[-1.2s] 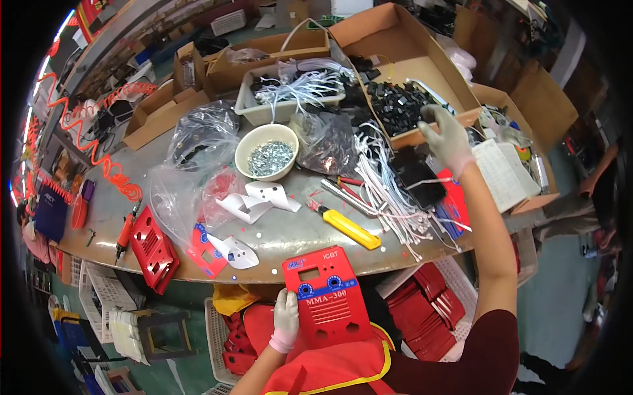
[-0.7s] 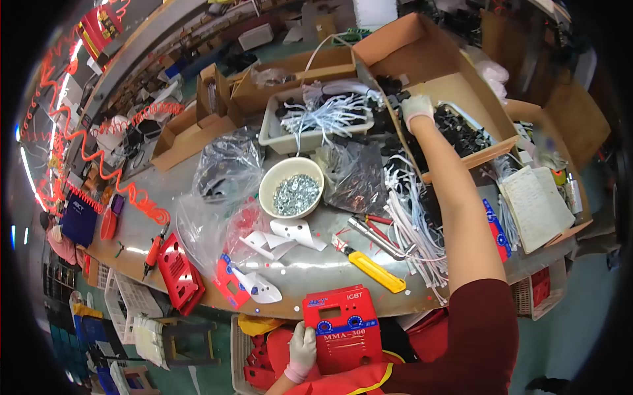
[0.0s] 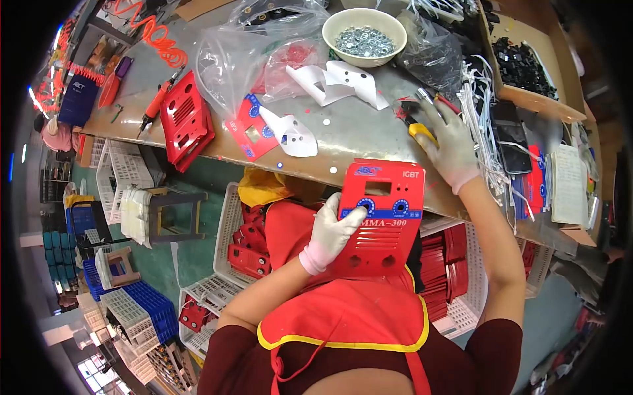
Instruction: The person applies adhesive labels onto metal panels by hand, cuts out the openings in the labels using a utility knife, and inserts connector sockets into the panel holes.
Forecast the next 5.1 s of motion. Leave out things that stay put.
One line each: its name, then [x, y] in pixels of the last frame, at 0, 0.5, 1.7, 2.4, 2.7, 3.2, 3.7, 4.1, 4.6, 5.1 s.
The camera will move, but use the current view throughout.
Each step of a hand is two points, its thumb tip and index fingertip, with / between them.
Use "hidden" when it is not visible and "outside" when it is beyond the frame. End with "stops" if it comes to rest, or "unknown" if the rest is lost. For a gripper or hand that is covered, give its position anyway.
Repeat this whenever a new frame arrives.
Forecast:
yellow utility knife: [419, 132] [442, 222] [410, 264] [412, 263] [413, 264] [406, 269] [404, 264] [410, 262] [401, 272] [399, 273]
left hand: [363, 209]/[358, 201] [357, 235]/[349, 228] [358, 246]/[362, 236] [357, 246]/[360, 236] [358, 248]/[362, 239] [360, 243]/[353, 230] [359, 241]/[350, 227] [355, 240]/[349, 227] [358, 237]/[347, 223] [356, 242]/[351, 229]
right hand: [424, 137]/[425, 106] [436, 217]/[433, 194] [397, 248]/[392, 255] [398, 259]/[401, 260] [397, 254]/[396, 256] [391, 252]/[388, 261] [391, 252]/[387, 258] [395, 256]/[394, 258] [389, 257]/[385, 266] [391, 275]/[388, 260]

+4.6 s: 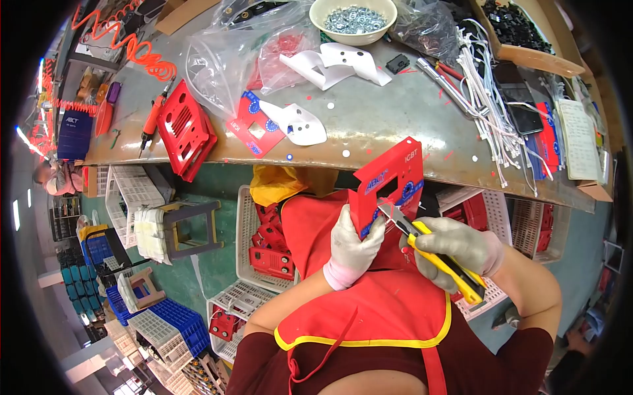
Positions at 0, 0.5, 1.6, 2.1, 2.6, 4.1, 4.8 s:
yellow utility knife: [431, 249] [428, 252] [429, 214] [442, 210] [446, 217] [429, 201] [445, 107]
left hand: [382, 219]/[368, 206] [381, 225]/[374, 211] [378, 224]/[368, 213] [376, 216]/[363, 210] [378, 218]/[364, 210] [377, 219]/[370, 210] [354, 200]/[354, 194]
right hand: [420, 235]/[415, 245] [424, 253]/[418, 238] [439, 221]/[426, 194] [442, 220]/[438, 193] [435, 217]/[434, 218] [436, 214]/[429, 186] [450, 105]/[445, 81]

